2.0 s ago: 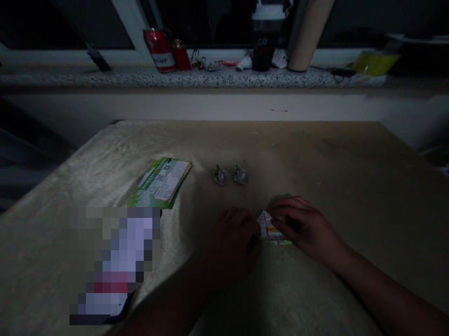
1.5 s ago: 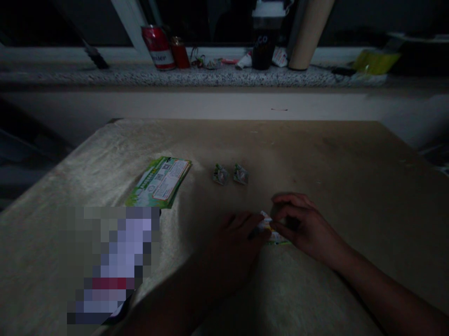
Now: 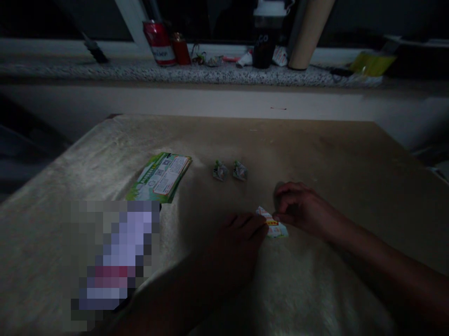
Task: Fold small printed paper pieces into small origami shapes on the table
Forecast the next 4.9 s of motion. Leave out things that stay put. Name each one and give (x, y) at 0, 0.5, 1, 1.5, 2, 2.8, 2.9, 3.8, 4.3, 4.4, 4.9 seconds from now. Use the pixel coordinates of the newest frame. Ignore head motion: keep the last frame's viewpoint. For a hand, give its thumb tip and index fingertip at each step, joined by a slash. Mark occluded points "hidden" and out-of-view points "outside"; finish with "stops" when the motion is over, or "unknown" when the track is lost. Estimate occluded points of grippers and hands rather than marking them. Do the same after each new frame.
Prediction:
folded printed paper piece: (272, 225) (270, 223) (268, 223) (268, 225) (268, 225) (266, 224) (266, 224) (269, 225) (265, 223) (265, 223) (262, 225)
left hand: (257, 243)/(270, 230) (260, 237)/(271, 229) (264, 233)/(269, 229) (262, 227)/(261, 224) (258, 223)/(255, 226) (256, 220)/(251, 226) (257, 221)/(251, 226) (256, 221)/(251, 224) (257, 223)/(251, 225) (259, 225)/(251, 226) (255, 225)/(245, 231)
right hand: (276, 216)/(282, 217) (279, 238)/(275, 229) (279, 231)/(277, 232) (279, 225)/(282, 229) (279, 222)/(282, 228) (270, 219)/(276, 224) (270, 219)/(276, 224) (286, 221)/(290, 222) (270, 224)/(277, 228) stops

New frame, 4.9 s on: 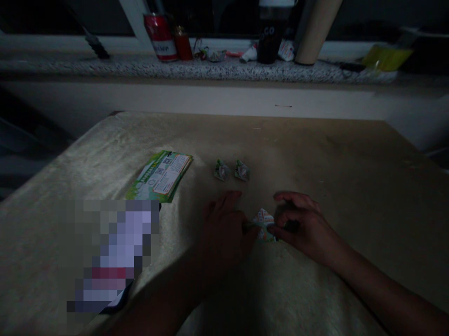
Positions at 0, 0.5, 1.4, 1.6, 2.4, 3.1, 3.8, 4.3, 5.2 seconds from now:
folded printed paper piece: (264, 227) (262, 227) (268, 222) (268, 221) (274, 227) (275, 227) (276, 231) (267, 217) (256, 224)
left hand: (256, 227)/(246, 233) (243, 228)/(237, 231) (263, 250)/(271, 235) (265, 251)/(273, 235) (260, 250)/(270, 238) (262, 251)/(270, 236) (259, 234)/(267, 224) (251, 223)/(257, 225) (251, 237)/(253, 238)
right hand: (273, 227)/(280, 231) (273, 226)/(280, 231) (280, 238)/(271, 226) (280, 239)/(267, 224) (275, 214)/(266, 212) (266, 208)/(261, 208) (269, 213)/(270, 216) (287, 227)/(282, 233) (261, 236)/(258, 238)

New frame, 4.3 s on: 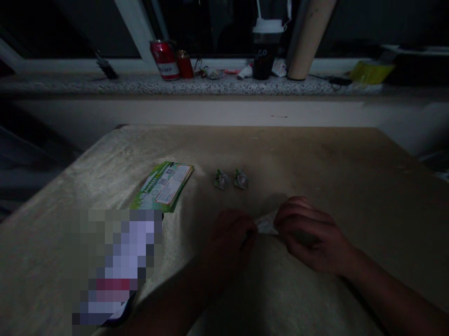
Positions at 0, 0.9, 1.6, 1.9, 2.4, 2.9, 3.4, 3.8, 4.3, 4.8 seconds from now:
folded printed paper piece: (267, 225) (256, 232) (256, 231) (256, 232) (253, 232) (258, 236) (262, 235) (266, 233) (270, 232) (271, 234)
left hand: (251, 231)/(257, 233) (251, 245)/(254, 247) (248, 235)/(247, 234) (246, 236)/(248, 234) (246, 239)/(246, 231) (256, 242)/(248, 232) (247, 235)/(247, 234) (245, 236)/(248, 233) (260, 241)/(260, 227) (259, 243)/(261, 221)
right hand: (285, 235)/(281, 241) (261, 245)/(258, 246) (261, 244)/(256, 244) (261, 245)/(253, 250) (259, 246)/(249, 244) (261, 244)/(251, 239) (264, 242)/(256, 236) (271, 234)/(264, 217) (288, 221)/(276, 217) (281, 216)/(280, 211)

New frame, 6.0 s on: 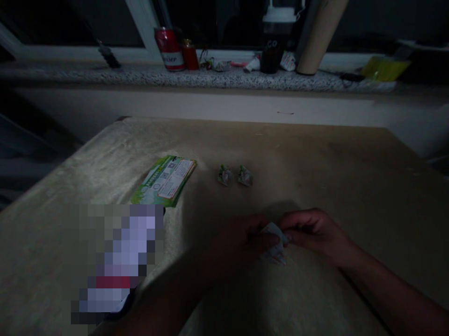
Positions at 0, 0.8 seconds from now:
folded printed paper piece: (274, 243) (272, 257)
left hand: (279, 239)/(277, 242) (280, 247)/(271, 258)
right hand: (282, 238)/(277, 238) (280, 247)/(283, 254)

